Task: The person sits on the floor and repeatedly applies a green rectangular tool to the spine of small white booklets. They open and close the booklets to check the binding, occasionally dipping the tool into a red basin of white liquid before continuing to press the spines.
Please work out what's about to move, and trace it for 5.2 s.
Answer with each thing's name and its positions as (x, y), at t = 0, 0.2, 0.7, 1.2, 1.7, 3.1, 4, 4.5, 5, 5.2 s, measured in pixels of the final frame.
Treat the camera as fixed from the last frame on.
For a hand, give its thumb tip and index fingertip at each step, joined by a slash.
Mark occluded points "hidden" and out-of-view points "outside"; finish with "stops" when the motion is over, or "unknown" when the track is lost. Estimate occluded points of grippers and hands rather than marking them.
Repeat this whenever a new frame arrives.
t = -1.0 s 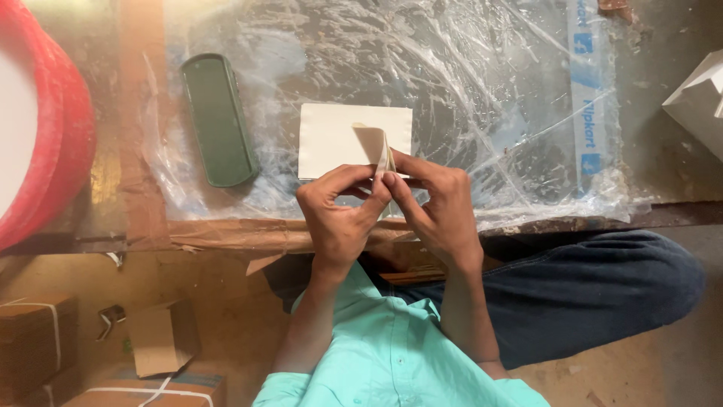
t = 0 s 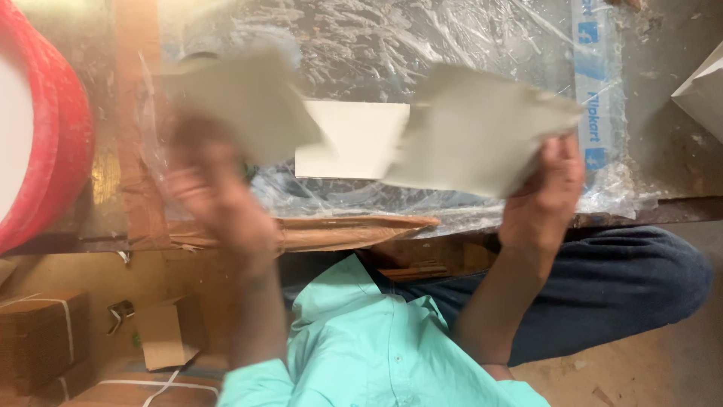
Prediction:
green rectangular tool: (212, 114) (212, 114) (212, 114) (212, 114) (212, 114) (472, 107) (241, 113) stops
creased white paper sheet: (480, 130) (544, 85) (429, 138) (371, 138) (363, 139) (359, 131) (359, 131) (359, 131) (346, 131) (341, 131)
left hand: (216, 152)/(200, 146) (172, 93)/(162, 92) (388, 139)/(375, 131) (332, 137)/(274, 85) (308, 134)/(250, 98) (471, 153)/(482, 101) (287, 180)/(284, 170) (290, 179)/(288, 170) (282, 180)/(280, 167) (275, 179)/(275, 167)
right hand: (547, 139)/(536, 119) (608, 130)/(607, 104) (491, 117)/(479, 106) (388, 139)/(413, 104) (382, 143)/(419, 100) (320, 185)/(334, 141) (440, 121)/(455, 111) (436, 121)/(451, 106) (348, 125)/(357, 97) (334, 126)/(356, 98)

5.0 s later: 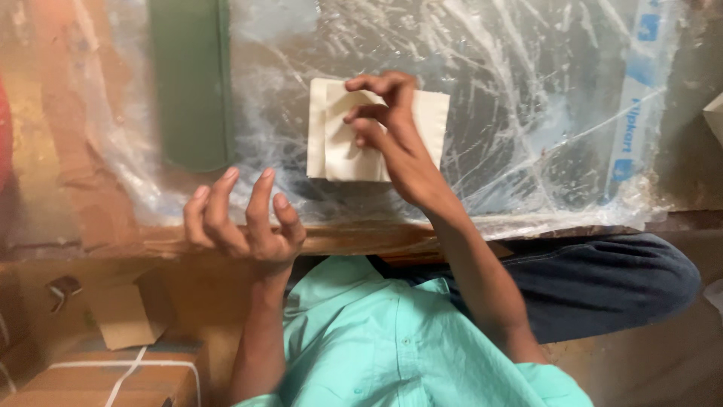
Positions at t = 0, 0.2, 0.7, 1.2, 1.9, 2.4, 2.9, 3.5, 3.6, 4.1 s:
green rectangular tool: (190, 77) (190, 77) (190, 77) (190, 77) (226, 17) (402, 121) (525, 107) (206, 114) (214, 120) (214, 120)
creased white paper sheet: (364, 133) (358, 133) (370, 137) (383, 146) stops
left hand: (274, 194)/(267, 173) (266, 194)/(261, 174) (266, 199)/(257, 175) (266, 195)/(259, 171) (282, 68)/outside (388, 145)/(415, 84) (509, 154)/(505, 118) (247, 134)/(192, 94) (246, 162)/(194, 137) (241, 209)/(203, 184)
right hand: (365, 123)/(379, 85) (346, 124)/(377, 87) (349, 156)/(397, 117) (349, 115)/outside (427, 178)/(441, 123) (423, 173)/(451, 135) (542, 193)/(553, 147) (494, 118)/(481, 109) (490, 121)/(480, 110) (487, 129)/(483, 116)

